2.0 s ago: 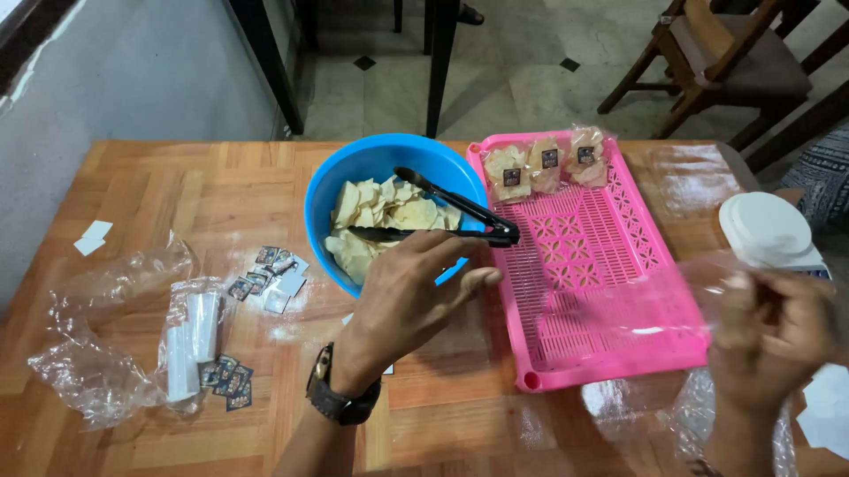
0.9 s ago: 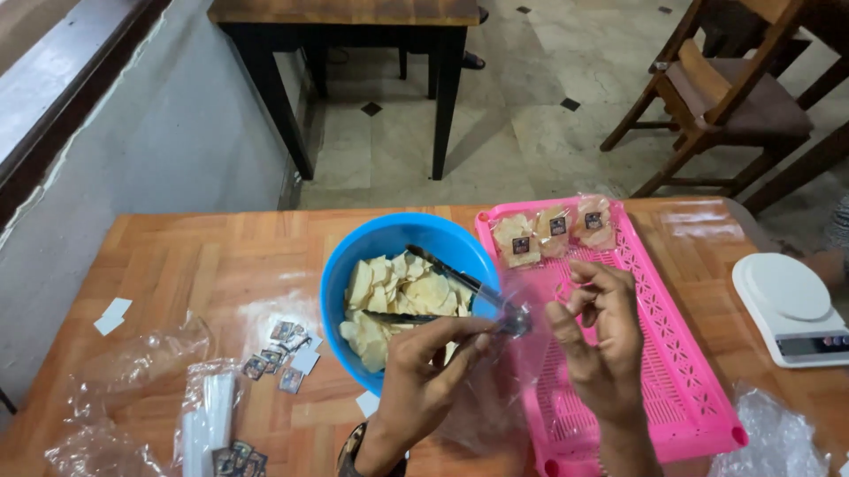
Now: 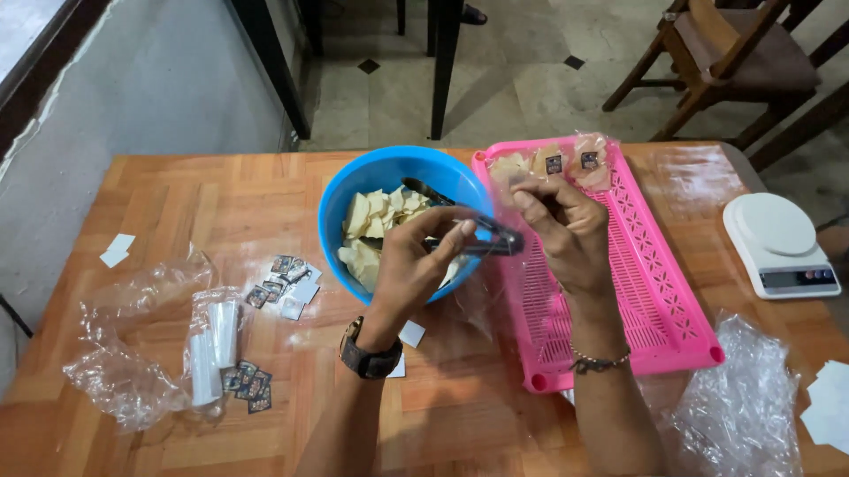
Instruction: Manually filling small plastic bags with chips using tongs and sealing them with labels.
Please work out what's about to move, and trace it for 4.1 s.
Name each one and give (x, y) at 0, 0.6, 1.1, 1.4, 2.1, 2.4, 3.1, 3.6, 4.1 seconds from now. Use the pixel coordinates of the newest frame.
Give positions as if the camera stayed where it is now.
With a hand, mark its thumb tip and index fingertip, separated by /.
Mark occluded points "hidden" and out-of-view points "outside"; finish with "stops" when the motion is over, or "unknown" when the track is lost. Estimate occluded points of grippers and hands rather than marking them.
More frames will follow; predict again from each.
small clear plastic bag: (475, 258) (478, 281) (477, 282) (475, 296) (483, 298) (467, 300) (485, 263) (494, 249) (505, 241)
left hand: (477, 220)/(480, 214) (467, 207)/(473, 210) (481, 217)/(482, 219) (491, 239)/(493, 229) (470, 236)/(479, 230) (472, 256)/(479, 257) (501, 277)/(490, 203) (478, 258)/(468, 263) (470, 264)/(463, 260)
right hand: (517, 193)/(511, 187) (505, 199)/(500, 196) (488, 210)/(491, 197) (494, 223)/(499, 221) (501, 248)/(503, 243) (497, 298)/(504, 300) (524, 239)/(521, 260) (529, 238)/(529, 250) (552, 222)/(555, 234)

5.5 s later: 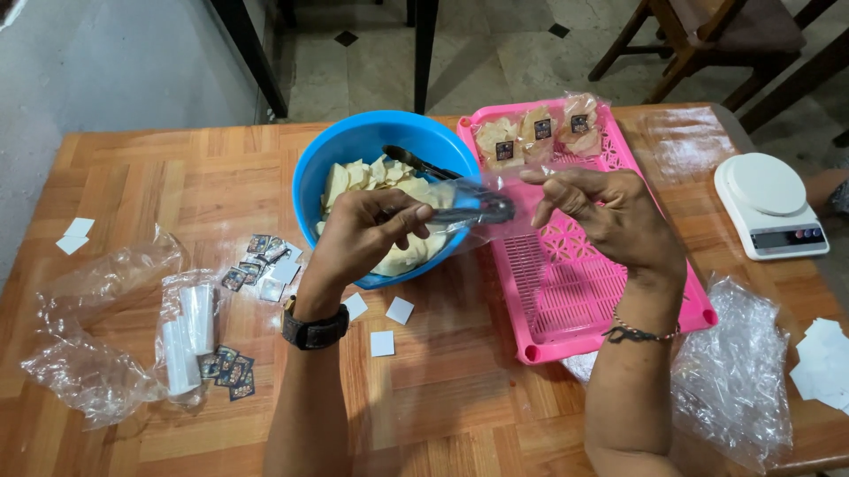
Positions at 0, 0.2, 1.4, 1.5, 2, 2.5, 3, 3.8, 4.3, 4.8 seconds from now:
small clear plastic bag: (478, 209) (477, 209) (502, 268) (502, 268) (499, 256) (499, 259) (502, 236) (501, 241) (509, 253) (501, 255)
left hand: (429, 210)/(434, 219) (432, 218)/(432, 226) (520, 301)/(549, 235) (519, 299)/(547, 252) (503, 282)/(528, 242) (508, 271)/(535, 228) (497, 243)/(510, 205) (499, 242)/(513, 202) (514, 298)/(533, 204) (520, 303)/(550, 246)
right hand: (541, 185)/(523, 198) (540, 184)/(522, 189) (526, 249)/(531, 251) (534, 257)/(527, 256) (546, 253)/(524, 246) (552, 250)/(528, 223) (551, 230)/(542, 225) (536, 220)/(522, 216) (559, 261)/(540, 251) (552, 259)/(539, 239)

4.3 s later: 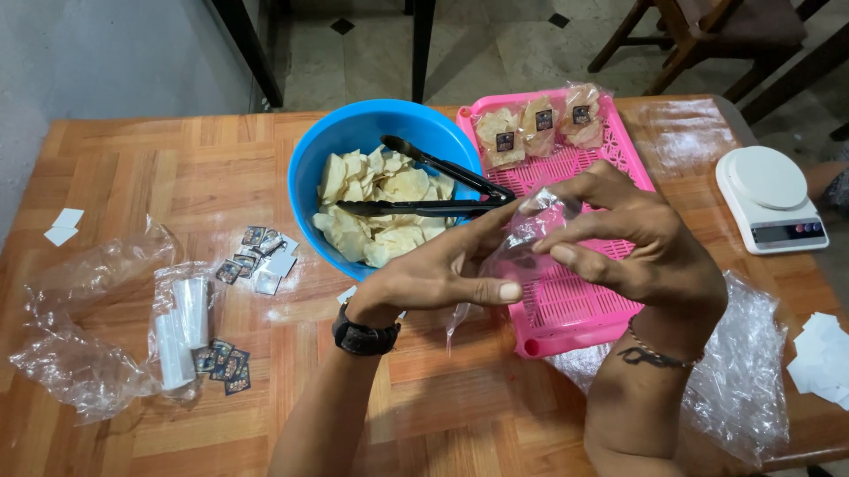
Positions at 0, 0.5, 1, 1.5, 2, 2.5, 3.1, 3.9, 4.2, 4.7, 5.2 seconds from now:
small clear plastic bag: (511, 249) (503, 251) (404, 178) (321, 159) (281, 155) (321, 157) (344, 160) (392, 157) (398, 159) stops
black tongs: (448, 189) (448, 189) (448, 189) (422, 185) (429, 166) (443, 124) (451, 123) (497, 128) (504, 134) (509, 156) (491, 145)
large pale chip: hidden hidden hidden hidden hidden hidden (383, 148) (425, 77) (430, 96) (420, 139) (415, 135)
left hand: (516, 295)/(536, 198) (522, 300)/(553, 241) (429, 239)/(445, 141) (360, 211)/(370, 125) (321, 205)/(333, 121) (353, 207)/(370, 139) (368, 206)/(386, 144) (408, 205)/(417, 162) (409, 209)/(420, 165) (413, 212)/(427, 168) (422, 203)/(420, 156)
right hand: (562, 257)/(542, 247) (555, 255)/(542, 235) (515, 187)/(516, 145) (418, 223)/(448, 151) (449, 206)/(453, 135) (473, 127)/(447, 94) (482, 133)/(473, 101) (538, 160)/(537, 122) (549, 166)/(542, 128) (554, 184)/(539, 142) (547, 183)/(535, 136)

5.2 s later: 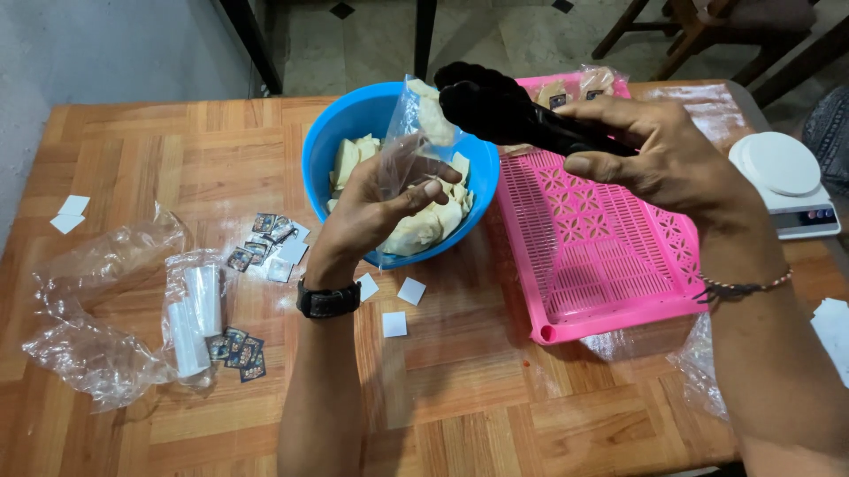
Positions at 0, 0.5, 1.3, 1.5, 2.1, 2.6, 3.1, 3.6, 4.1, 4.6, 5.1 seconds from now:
small clear plastic bag: (417, 143) (403, 133) (420, 140) (424, 140) (432, 147) (426, 149) (327, 118) (324, 122) (314, 122) (317, 122) (323, 121)
black tongs: (531, 119) (502, 108) (467, 53) (450, 45) (470, 47) (499, 58) (518, 121) (479, 157) (466, 147) (459, 148) (454, 155)
large pale chip: (432, 115) (415, 109) (422, 170) (426, 177) (434, 201) (430, 212) (365, 194) stops
left hand: (440, 186)/(436, 138) (428, 176)/(427, 125) (441, 187)/(449, 123) (440, 202)/(448, 117) (458, 212)/(465, 137) (457, 199)/(469, 172) (380, 172)/(379, 129) (372, 169)/(371, 128) (365, 169)/(365, 127) (369, 170)/(371, 131) (373, 171)/(375, 132)
right hand: (569, 165)/(554, 117) (532, 157)/(529, 114) (472, 114)/(499, 109) (470, 95)/(487, 97) (484, 87)/(510, 89) (475, 103)/(477, 92) (541, 154)/(540, 124) (516, 189)/(496, 119) (475, 141)/(460, 123) (457, 142)/(448, 136) (449, 155)/(439, 143)

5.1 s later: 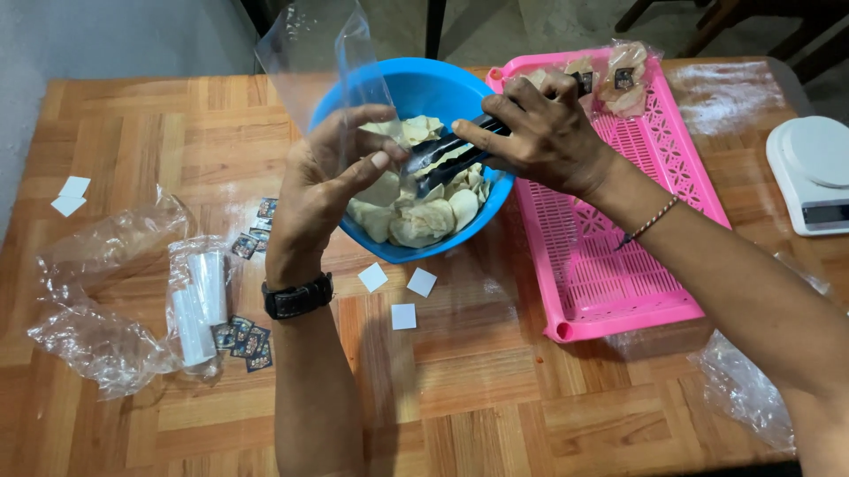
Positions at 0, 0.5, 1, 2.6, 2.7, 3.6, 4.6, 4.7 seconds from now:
small clear plastic bag: (334, 101) (335, 104) (376, 119) (405, 134) (407, 132) (431, 153) (427, 122) (434, 126)
black tongs: (475, 139) (491, 138) (580, 80) (552, 44) (536, 47) (401, 78) (449, 20) (437, 16)
large pale chip: (378, 187) (377, 186) (385, 201) (404, 199) (405, 198) (447, 188) (422, 171) hidden
bunch of yellowish chips: (438, 163) (427, 161) (476, 79) (392, 154) (392, 152) (428, 154) (427, 126) (432, 140)
left hand: (389, 157)/(391, 114) (388, 156)/(390, 115) (410, 167)/(412, 141) (427, 170)/(429, 152) (427, 169)/(427, 153) (439, 183)/(434, 154) (417, 138)/(432, 126) (439, 159)/(436, 121)
right hand: (470, 138)/(459, 125) (495, 159)/(496, 118) (593, 115)/(599, 64) (607, 88)/(556, 36) unknown

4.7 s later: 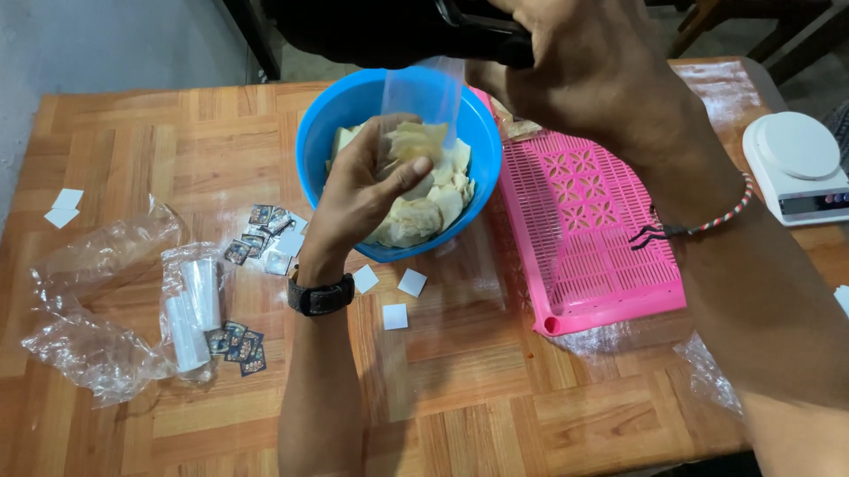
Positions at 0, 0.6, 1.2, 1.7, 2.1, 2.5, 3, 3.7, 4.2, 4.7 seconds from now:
small clear plastic bag: (419, 130) (432, 159) (431, 175) (397, 115) (330, 83) (324, 86) (328, 89) (317, 90) (376, 109) (404, 120)
black tongs: (418, 27) (430, 59) (430, 85) (529, 38) (502, 118) (478, 140) (455, 143) (472, 139) (544, 101) (588, 50)
bunch of yellowish chips: (415, 142) (434, 164) (429, 182) (402, 160) (358, 135) (352, 136) (355, 138) (348, 137) (375, 152) (394, 158)
pale chip: hidden hidden hidden hidden hidden hidden hidden (419, 148) (449, 85) (439, 32)
left hand: (425, 161)/(422, 126) (456, 172)/(447, 149) (448, 193)/(437, 173) (420, 170)/(403, 168) (382, 145)/(374, 131) (373, 143)/(366, 128) (371, 146)/(369, 127) (365, 145)/(359, 126) (395, 169)/(381, 136) (406, 175)/(399, 159)
right hand: (511, 50)/(542, 49) (467, 96)/(486, 64) (464, 124)/(475, 106) (506, 126)/(534, 111) (512, 142)/(527, 135) (468, 164)/(481, 117) (456, 168)/(455, 125) (469, 161)/(482, 128) (546, 127)/(555, 97) (578, 88)/(601, 48)

